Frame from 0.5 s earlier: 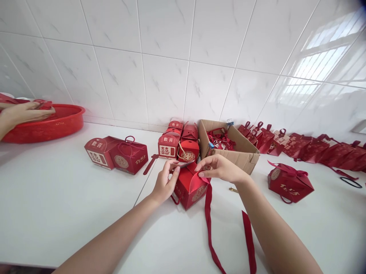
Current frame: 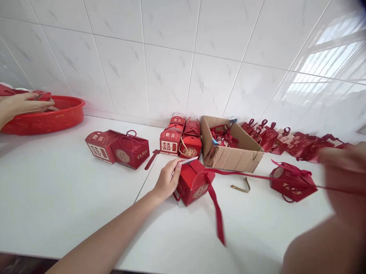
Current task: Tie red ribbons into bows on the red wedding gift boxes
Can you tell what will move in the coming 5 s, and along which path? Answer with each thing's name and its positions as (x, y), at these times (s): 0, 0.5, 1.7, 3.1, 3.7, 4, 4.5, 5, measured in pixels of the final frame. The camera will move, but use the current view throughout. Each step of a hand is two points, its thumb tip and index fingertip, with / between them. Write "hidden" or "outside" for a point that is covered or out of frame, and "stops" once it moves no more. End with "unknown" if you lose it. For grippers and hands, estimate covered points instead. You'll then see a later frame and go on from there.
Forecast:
long red satin ribbon: hidden hidden (212, 189) (212, 188) (209, 188) (211, 188) (220, 192) (234, 180)

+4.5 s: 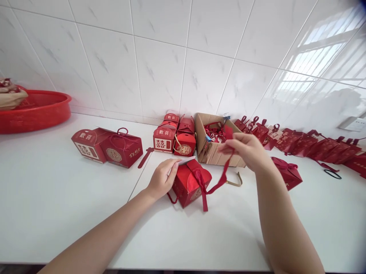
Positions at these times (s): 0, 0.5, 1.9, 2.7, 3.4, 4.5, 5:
red gift box with cord handle: (190, 183) (190, 184) (188, 188) (189, 188) (185, 195) (187, 187) (177, 188)
long red satin ribbon: (213, 187) (225, 175) (202, 187) (203, 188) (205, 190) (161, 129) (146, 131)
left hand: (177, 165)/(184, 164) (178, 165)/(184, 164) (172, 163)/(164, 176) (172, 163)/(164, 175) (175, 161)/(172, 175) (101, 57)/(117, 72) unknown
right hand: (225, 143)/(233, 148) (337, 124)/(338, 136) (192, 166)/(191, 174) (193, 169)/(193, 176) (183, 171)/(185, 180) (201, 197)/(217, 195) (197, 193)/(198, 199)

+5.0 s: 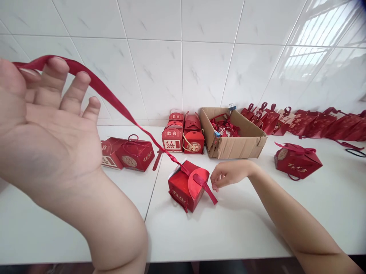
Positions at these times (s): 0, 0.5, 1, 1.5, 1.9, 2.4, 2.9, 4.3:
red gift box with cord handle: (193, 186) (189, 186) (180, 191) (198, 196) (207, 191) (212, 192) (211, 194) (207, 196)
long red satin ribbon: (155, 135) (146, 136) (156, 163) (187, 168) (194, 162) (204, 160) (205, 164) (201, 164)
right hand: (213, 189)/(214, 193) (208, 192)/(219, 197) (228, 139)/(245, 155) (249, 101)/(235, 116) (231, 115)/(234, 90) (235, 107)/(236, 105) (259, 101)/(256, 103) (258, 101)/(256, 103)

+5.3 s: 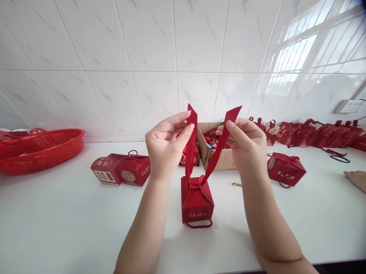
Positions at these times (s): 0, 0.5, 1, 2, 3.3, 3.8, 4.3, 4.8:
long red satin ribbon: (191, 172) (198, 156) (199, 157) (195, 162) (195, 187) (197, 185) stops
left hand: (194, 127)/(191, 114) (204, 138)/(197, 117) (208, 142)/(210, 149) (198, 148)/(200, 146) (129, 194)/(132, 193) (171, 209)/(171, 188) (189, 208)/(176, 191) (189, 206)/(177, 188)
right hand: (229, 124)/(230, 126) (206, 141)/(201, 144) (211, 131)/(208, 142) (201, 145)/(209, 157) (254, 189)/(263, 198) (226, 177)/(227, 172) (212, 205)/(204, 170) (211, 197)/(208, 167)

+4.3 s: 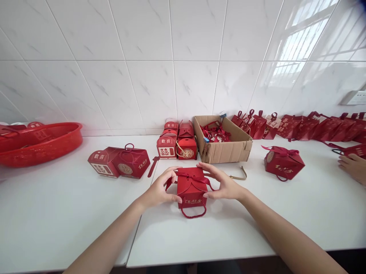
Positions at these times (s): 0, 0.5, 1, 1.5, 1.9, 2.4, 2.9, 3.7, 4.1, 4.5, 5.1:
red gift box with cord handle: (192, 188) (192, 187) (193, 189) (193, 189) (193, 189) (193, 189) (193, 189) (193, 189) (193, 198) (194, 194) (195, 192)
long red satin ribbon: (192, 177) (192, 177) (192, 178) (193, 177) (192, 177) (193, 178) (194, 174) (196, 174) (183, 187) (190, 189) (190, 191)
left hand: (183, 199)/(171, 183) (182, 197)/(172, 181) (177, 172)/(174, 183) (178, 177)/(174, 189) (175, 178)/(172, 188) (179, 179)/(175, 189) (198, 164)/(192, 166) (181, 172)/(174, 178) (188, 168)/(181, 177) (188, 187)/(173, 188) (191, 206)/(182, 213)
right hand: (205, 196)/(199, 163) (205, 189)/(203, 160) (205, 172)/(208, 186) (206, 174)/(213, 186) (208, 174)/(215, 184) (216, 172)/(214, 176) (197, 167)/(194, 164) (196, 169)/(199, 172) (193, 177)/(190, 179) (193, 178)/(190, 179) (198, 177)/(195, 179)

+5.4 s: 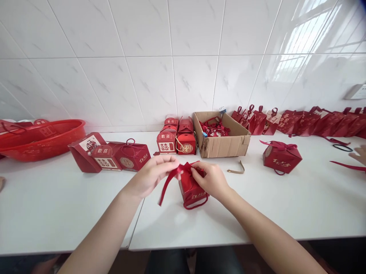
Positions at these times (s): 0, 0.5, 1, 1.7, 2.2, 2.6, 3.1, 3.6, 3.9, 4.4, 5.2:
long red satin ribbon: (182, 169) (194, 165) (191, 169) (190, 169) (191, 171) (192, 170) (193, 174) (192, 179) (192, 178) (191, 176) (193, 180)
left hand: (181, 164)/(178, 173) (193, 165)/(192, 162) (191, 171)/(191, 168) (190, 170)/(191, 167) (187, 168)/(189, 164) (191, 174)/(188, 173) (186, 173)/(186, 173) (185, 179)/(188, 179) (184, 180)/(186, 179) (185, 175)/(184, 179) (189, 174)/(185, 179)

